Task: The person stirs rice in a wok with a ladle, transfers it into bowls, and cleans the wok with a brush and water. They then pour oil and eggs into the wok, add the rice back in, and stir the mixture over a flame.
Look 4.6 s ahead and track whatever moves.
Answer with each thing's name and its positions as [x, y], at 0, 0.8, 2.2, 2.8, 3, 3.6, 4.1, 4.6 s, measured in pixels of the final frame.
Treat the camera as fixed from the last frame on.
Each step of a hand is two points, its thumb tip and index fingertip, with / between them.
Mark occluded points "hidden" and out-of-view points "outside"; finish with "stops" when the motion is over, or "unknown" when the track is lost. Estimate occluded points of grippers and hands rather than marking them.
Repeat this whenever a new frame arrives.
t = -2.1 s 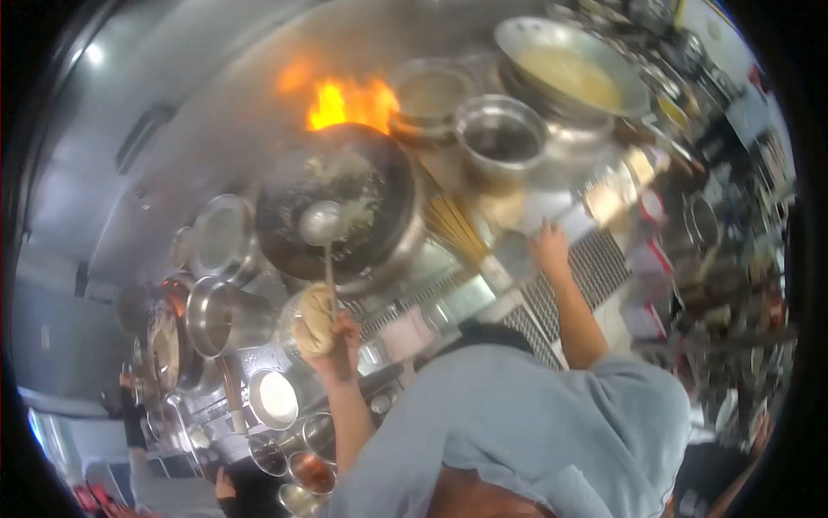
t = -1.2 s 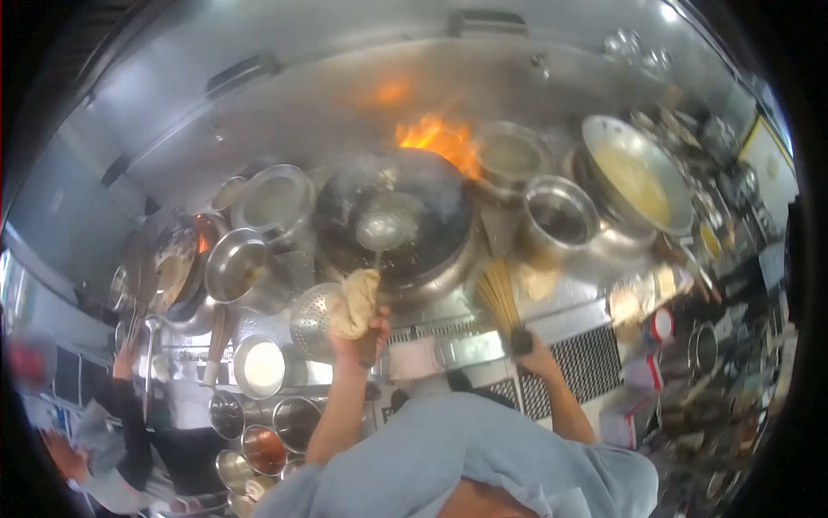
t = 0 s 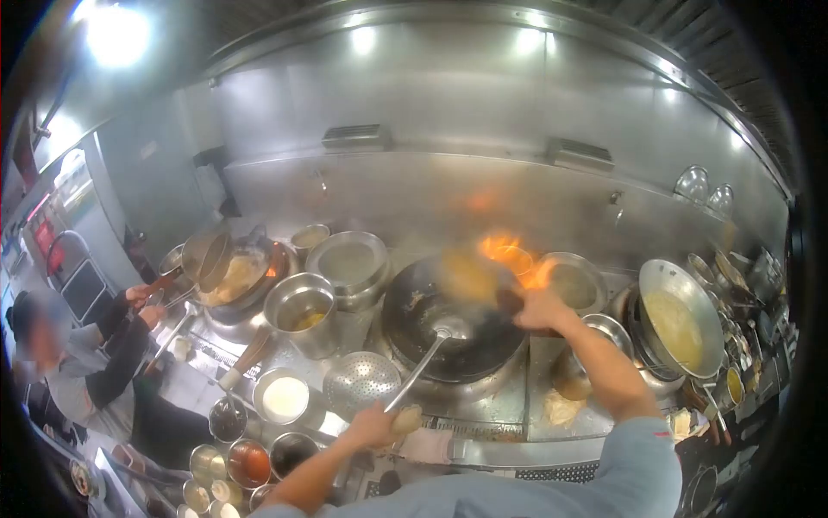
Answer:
black wok: [454, 317] [454, 317] [457, 315] [453, 324] [447, 334] [471, 303] [499, 300] [441, 326]
bamboo wok brush: [481, 282] [419, 303] [448, 328] [451, 356] [536, 335] [553, 449] [495, 319] [522, 407]
long steel ladle: [417, 372] [365, 385] [406, 449] stops
beige cloth: [405, 420] [377, 422] [427, 370] [412, 369] [394, 363] [440, 294] [473, 321] [401, 364]
left hand: [400, 436]/[395, 417] [385, 433]/[368, 423] [433, 368]/[427, 359] [416, 364]/[406, 354] [400, 356]/[392, 350] [444, 302]/[423, 283] [475, 348]/[470, 305] [404, 363]/[382, 355]
right hand: [526, 321]/[520, 300] [447, 325]/[452, 302] [474, 347]/[472, 335] [487, 376]/[484, 362] [551, 371]/[555, 345] [545, 482]/[551, 469] [495, 365]/[506, 346] [507, 445]/[529, 420]

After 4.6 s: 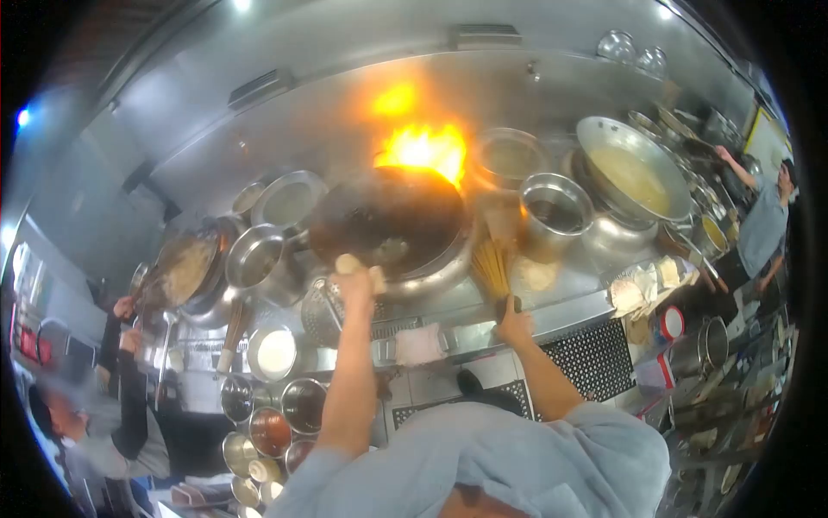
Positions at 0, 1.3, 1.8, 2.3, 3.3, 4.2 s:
black wok: [388, 225] hidden [408, 197] [395, 211] [393, 209] [387, 210]
bamboo wok brush: [497, 281] hidden [500, 288] [500, 288] [513, 258] [375, 235]
long steel ladle: [334, 313] hidden [525, 162] [494, 213] [570, 223] [570, 223]
beige cloth: [360, 272] [543, 66] [378, 290] [390, 267] stops
left hand: [361, 269]/[340, 271] [662, 206]/[731, 125] [354, 277]/[379, 269] [389, 262]/[389, 262] [391, 267]/[377, 267] [393, 268]/[379, 270]
right hand: [494, 322]/[507, 291] [519, 176]/[524, 175] [541, 158]/[533, 161] [534, 231]/[510, 231] [521, 299]/[526, 274] [401, 244]/[393, 223]

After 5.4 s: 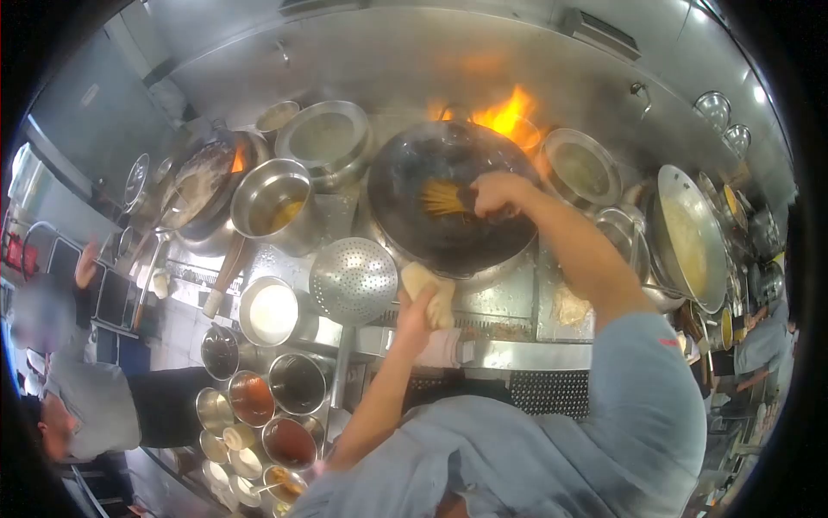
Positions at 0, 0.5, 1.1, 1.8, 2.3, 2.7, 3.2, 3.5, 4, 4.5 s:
black wok: [453, 198] [453, 198] [463, 195] [470, 222] [521, 194] [502, 217] [457, 197] stops
bamboo wok brush: [455, 199] [470, 236] [493, 165] [547, 274] [524, 278] [506, 257] [510, 75] [461, 222] [453, 223] [477, 213]
beige cloth: [430, 293] [402, 328] [436, 267] [398, 234] [498, 172] [438, 247] [434, 264] stops
left hand: [426, 288]/[422, 281] [386, 315]/[412, 311] [434, 258]/[426, 256] [407, 230]/[374, 215] [496, 208]/[483, 161] [446, 270]/[420, 230] [438, 263]/[412, 258] [442, 263]/[427, 252] [433, 260]/[413, 253] [439, 259]/[411, 251]
right hand: [491, 214]/[485, 198] [513, 238]/[493, 214] [517, 188]/[512, 177] [552, 301]/[560, 284] [533, 347]/[547, 309] [527, 293]/[536, 259] [517, 126]/[518, 112] [501, 234]/[490, 208] [492, 241]/[484, 212] [509, 227]/[504, 201]

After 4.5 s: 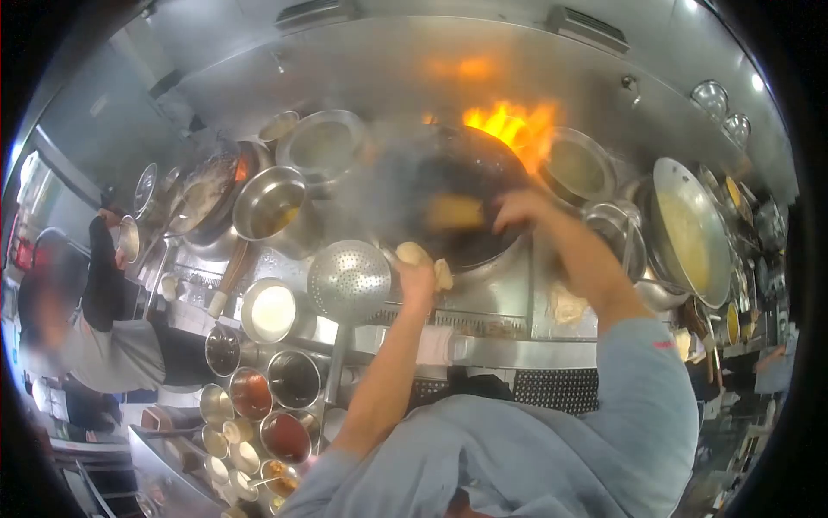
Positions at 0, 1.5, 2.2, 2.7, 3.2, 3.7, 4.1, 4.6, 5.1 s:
black wok: [446, 197] [463, 207] stops
bamboo wok brush: [466, 212] [527, 312] [528, 323] stops
beige cloth: [424, 263] [464, 403] [425, 391] [450, 382] [453, 385] hidden hidden hidden [515, 452]
left hand: [427, 258]/[401, 251] [471, 397]/[477, 392] [457, 387]/[456, 376] [478, 381]/[476, 373] [473, 392]/[472, 386] [492, 401]/[491, 390] [504, 435]/[507, 422] [496, 453]/[502, 437] [514, 474]/[524, 455]
right hand: [495, 225]/[492, 200] [515, 358]/[542, 336] [517, 464]/[526, 458] unknown

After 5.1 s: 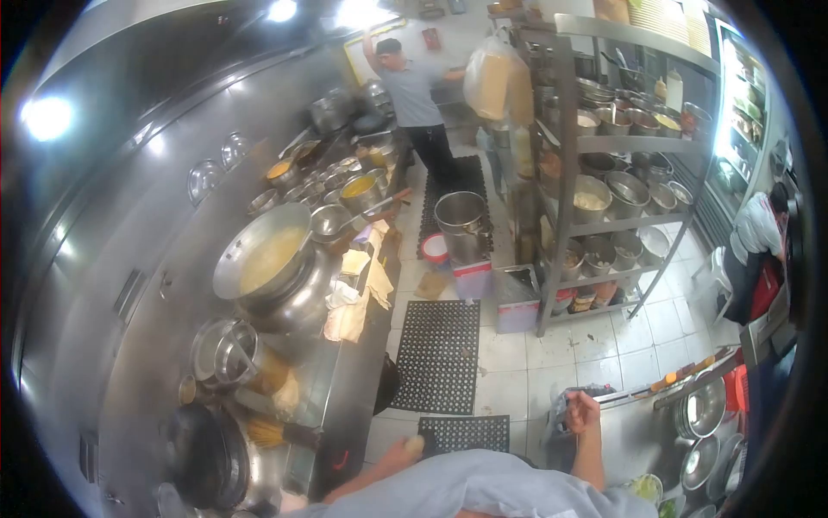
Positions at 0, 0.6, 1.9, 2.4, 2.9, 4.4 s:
beige cloth: [413, 447] [619, 422] [618, 405] stops
left hand: [424, 452]/[414, 439] [609, 411]/[616, 387] [417, 436]/[423, 447] outside [389, 517]/outside [393, 516]/[401, 505]
right hand: [585, 392]/[571, 397] [517, 451]/[508, 454] [561, 397]/[549, 398] stops

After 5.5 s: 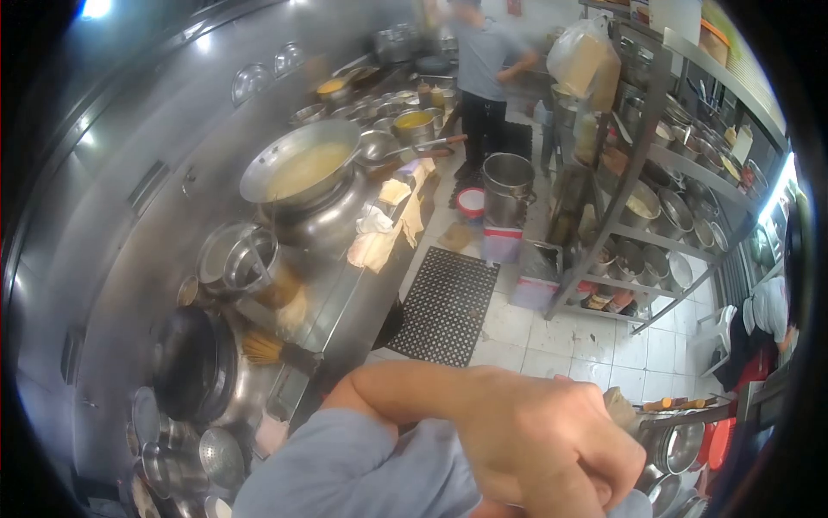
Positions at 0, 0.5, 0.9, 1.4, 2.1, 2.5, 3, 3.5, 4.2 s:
left hand: outside outside outside outside outside outside [269, 470]/[254, 456] [424, 352]/[438, 338] outside
right hand: [570, 383]/[558, 378] [571, 383]/[559, 377] [568, 369]/[550, 358] [293, 489]/[257, 475] [232, 341]/[219, 325] [259, 325]/[245, 309] [321, 357]/[298, 335] [519, 410]/[509, 399] outside

